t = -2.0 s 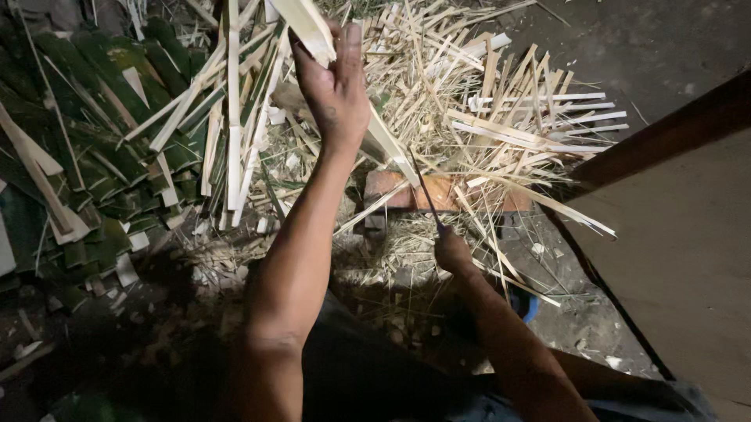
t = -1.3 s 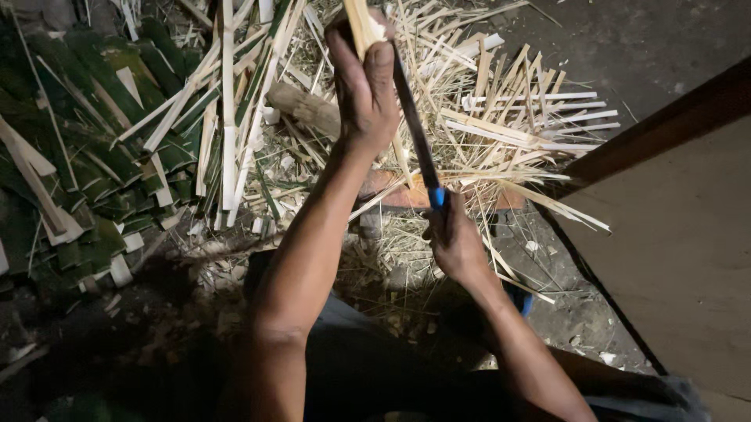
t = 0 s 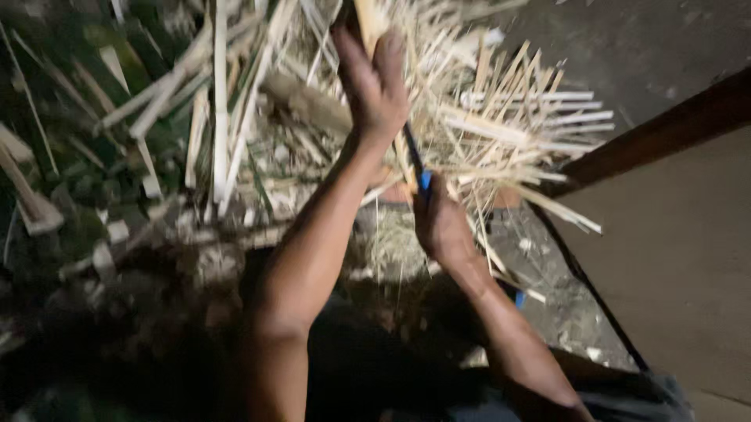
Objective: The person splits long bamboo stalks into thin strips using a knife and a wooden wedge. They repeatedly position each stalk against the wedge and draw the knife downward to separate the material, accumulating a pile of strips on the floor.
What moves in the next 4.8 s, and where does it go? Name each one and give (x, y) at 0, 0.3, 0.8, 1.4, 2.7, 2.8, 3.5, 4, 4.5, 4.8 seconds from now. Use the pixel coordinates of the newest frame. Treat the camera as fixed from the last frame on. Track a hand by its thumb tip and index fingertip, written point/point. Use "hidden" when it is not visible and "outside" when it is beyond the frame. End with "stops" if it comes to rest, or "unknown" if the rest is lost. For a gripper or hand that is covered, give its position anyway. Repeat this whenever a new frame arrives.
long knife with blue handle: (415, 155) (430, 203) (423, 200) (418, 191) (430, 200) (441, 192) (406, 123) (422, 145) (393, 118) (422, 165)
narrow green-backed bamboo slat: (381, 76) (367, 88) (360, 100) (367, 99) (404, 71) (402, 72) (366, 78) (391, 84) (368, 89) (363, 86)
left hand: (386, 51)/(365, 24) (372, 62)/(346, 38) (380, 79)/(381, 102) (385, 91)/(391, 108) (409, 67)/(405, 58) (418, 80)/(413, 60) (366, 69)/(380, 80) (375, 70)/(385, 49) (376, 69)/(375, 61) (375, 70)/(375, 61)
right hand: (423, 200)/(435, 181) (441, 235)/(451, 226) (431, 235)/(439, 228) (426, 240)/(435, 234) (424, 245)/(433, 244) (427, 239)/(434, 237) (419, 215)/(427, 205) (429, 219)/(435, 210) (412, 210)/(418, 200) (428, 210)/(431, 203)

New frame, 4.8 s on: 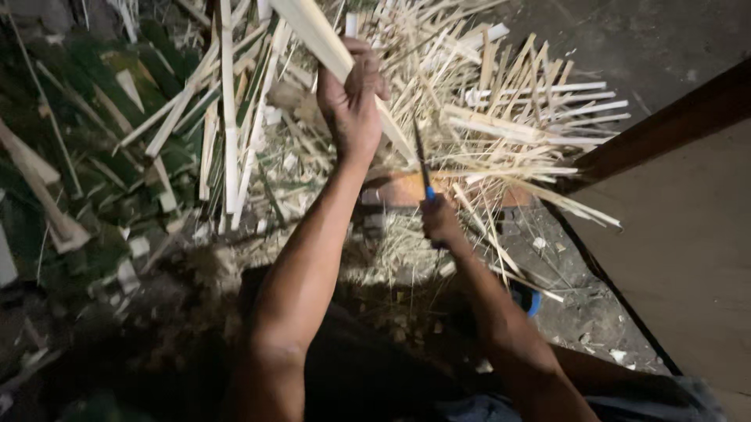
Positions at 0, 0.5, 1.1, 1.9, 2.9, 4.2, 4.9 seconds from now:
long knife with blue handle: (421, 161) (400, 151) (414, 147) (426, 139) (403, 129) (417, 147) (411, 143)
narrow green-backed bamboo slat: (354, 82) (357, 86) (363, 80) (338, 68) (361, 84) (369, 80) (378, 63)
left hand: (365, 65)/(365, 56) (361, 57)/(360, 56) (369, 62)/(381, 66) (339, 45)/(330, 21) (386, 75)/(380, 73) (396, 77)/(393, 70) (365, 37)/(381, 8)
right hand: (428, 205)/(432, 199) (413, 211)/(419, 201) (415, 211)/(423, 206) (438, 204)/(443, 190) (414, 187)/(427, 176) (423, 193)/(435, 185) (428, 211)/(438, 201)

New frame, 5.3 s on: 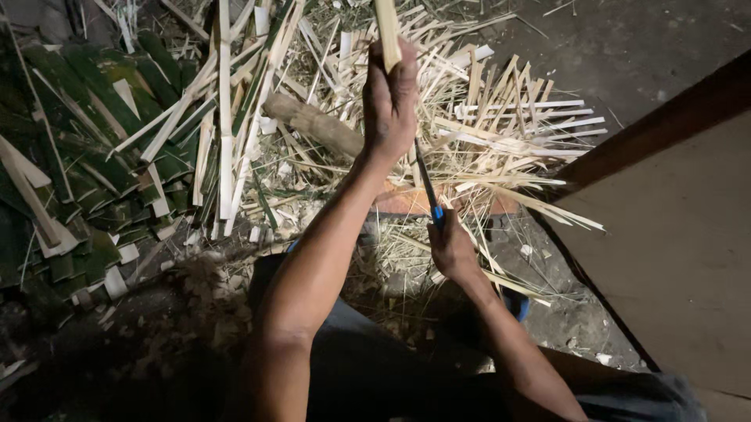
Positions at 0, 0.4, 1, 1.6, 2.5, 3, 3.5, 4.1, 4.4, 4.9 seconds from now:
long knife with blue handle: (425, 176) (426, 181) (419, 195) (425, 207) (413, 177) (421, 203) (418, 211) (413, 198) (377, 178) (261, 170)
narrow green-backed bamboo slat: (395, 76) (403, 82) (390, 81) (403, 99) (379, 93) (355, 92) (351, 103) (347, 135) (306, 129) (134, 131)
left hand: (402, 69)/(415, 58) (415, 66)/(417, 54) (394, 66)/(401, 54) (409, 54)/(398, 24) (397, 66)/(401, 63) (370, 67)/(373, 62) (388, 132)/(379, 121) (367, 155)/(375, 167) (346, 182)/(347, 189) (202, 191)/(201, 201)
right hand: (429, 224)/(441, 215) (426, 204)/(436, 198) (423, 232)/(432, 227) (432, 242)/(431, 238) (419, 217)/(420, 226) (420, 236)/(425, 245) (423, 247)/(429, 253) (418, 237)/(418, 240) (395, 228)/(398, 224) (307, 230)/(309, 227)

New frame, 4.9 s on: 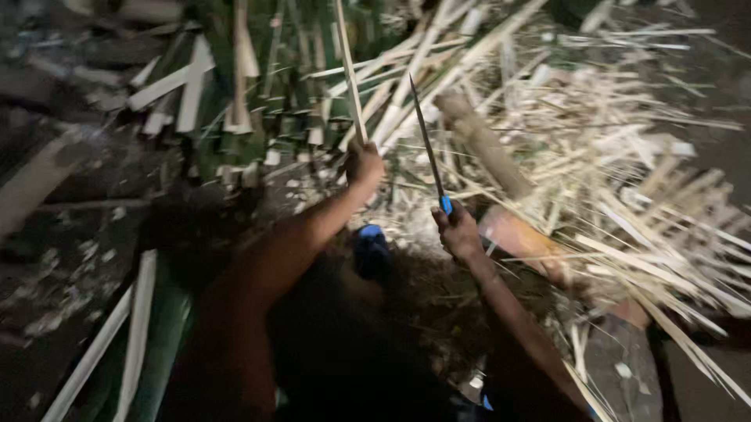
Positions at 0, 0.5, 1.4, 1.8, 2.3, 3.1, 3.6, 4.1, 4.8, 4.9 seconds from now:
long knife with blue handle: (428, 147) (339, 162) (357, 153) (410, 177) (461, 197) (556, 241) (566, 223) (556, 206) (595, 151) (556, 199)
narrow green-backed bamboo slat: (351, 76) (289, 82) (256, 63) stops
wide green-backed bamboo slat: (411, 73) (411, 73) (387, 75) (411, 90) (449, 131) (508, 123) (543, 125) (557, 118) (524, 117) (534, 118)
left hand: (372, 141)/(363, 149) (308, 188)/(299, 183) (349, 174)/(339, 159) (397, 191)/(400, 183) (436, 218)/(427, 227) (537, 69)/(529, 69) (564, 89)/(573, 87) (580, 126)/(587, 106) (577, 131)/(564, 147) (579, 132)/(568, 148)
right hand: (435, 212)/(435, 212) (356, 209)/(363, 212) (371, 197)/(379, 202) (401, 197)/(409, 204) (447, 226)/(452, 223) (528, 262)/(537, 258) (522, 278)/(536, 274) (522, 269)/(536, 259) (553, 233)/(565, 227) (539, 234)/(555, 230)

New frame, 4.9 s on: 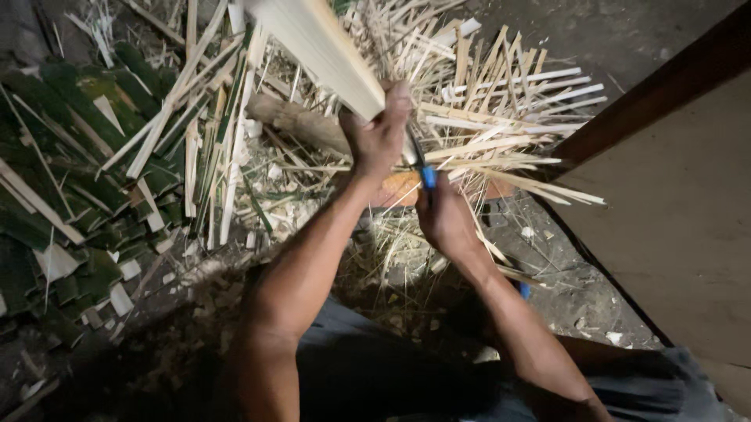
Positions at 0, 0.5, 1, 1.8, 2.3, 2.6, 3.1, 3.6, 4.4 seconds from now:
long knife with blue handle: (418, 152) (392, 106) (389, 116) (390, 125) (407, 134) (399, 144) (412, 141) (422, 188) (421, 197)
wide green-backed bamboo slat: (354, 84) (340, 80) (305, 68) (315, 79) (324, 84) (345, 85) (356, 82) (349, 68) (325, 82)
left hand: (393, 90)/(395, 108) (378, 84)/(379, 106) (330, 65)/(341, 88) (344, 67)/(353, 91) (354, 80)/(359, 82) (325, 75)/(341, 41) (368, 71)/(370, 51) (361, 70)/(372, 98) (318, 76)/(344, 95)
right hand: (424, 192)/(434, 179) (418, 190)/(429, 174) (403, 188)/(412, 177) (410, 202)/(420, 193) (421, 196)/(432, 190) (414, 209)/(425, 197) (425, 204)/(434, 194) (427, 223)/(439, 214) (420, 236)/(431, 222)

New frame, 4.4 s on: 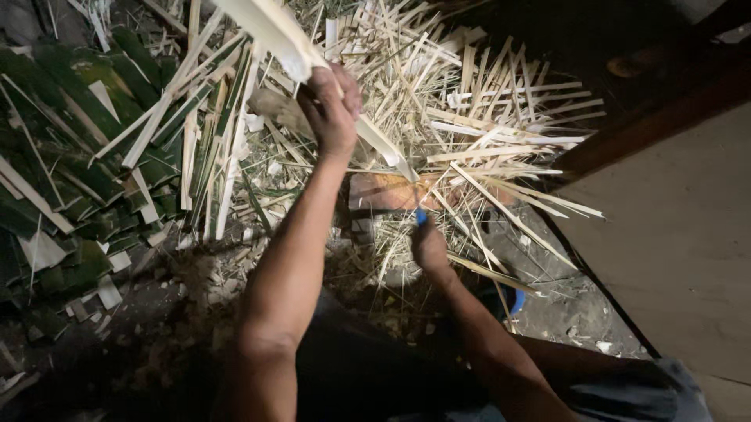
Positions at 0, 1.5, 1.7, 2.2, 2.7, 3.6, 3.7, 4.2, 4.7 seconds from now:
long knife with blue handle: (418, 199) (409, 95) (418, 132) (401, 100) (405, 120) (401, 159) (405, 165) (384, 115) (412, 170)
wide green-backed bamboo slat: (326, 82) (367, 72) (375, 76) (364, 76) (352, 73) (322, 81) (324, 84) (329, 87) (327, 69)
left hand: (319, 76)/(344, 95) (387, 87)/(374, 61) (386, 93)/(377, 71) (389, 89)/(376, 66) (370, 85)/(359, 58) (351, 87)/(352, 82) (346, 87)/(346, 81) (360, 91)/(359, 84) (350, 78)/(364, 91)
right hand: (416, 237)/(427, 223) (432, 191)/(439, 180) (434, 184)/(442, 176) (423, 183)/(433, 171) (420, 194)/(433, 183) (406, 198)/(413, 189) (406, 198)/(417, 190) (417, 203)/(426, 185) (418, 214)/(431, 198)

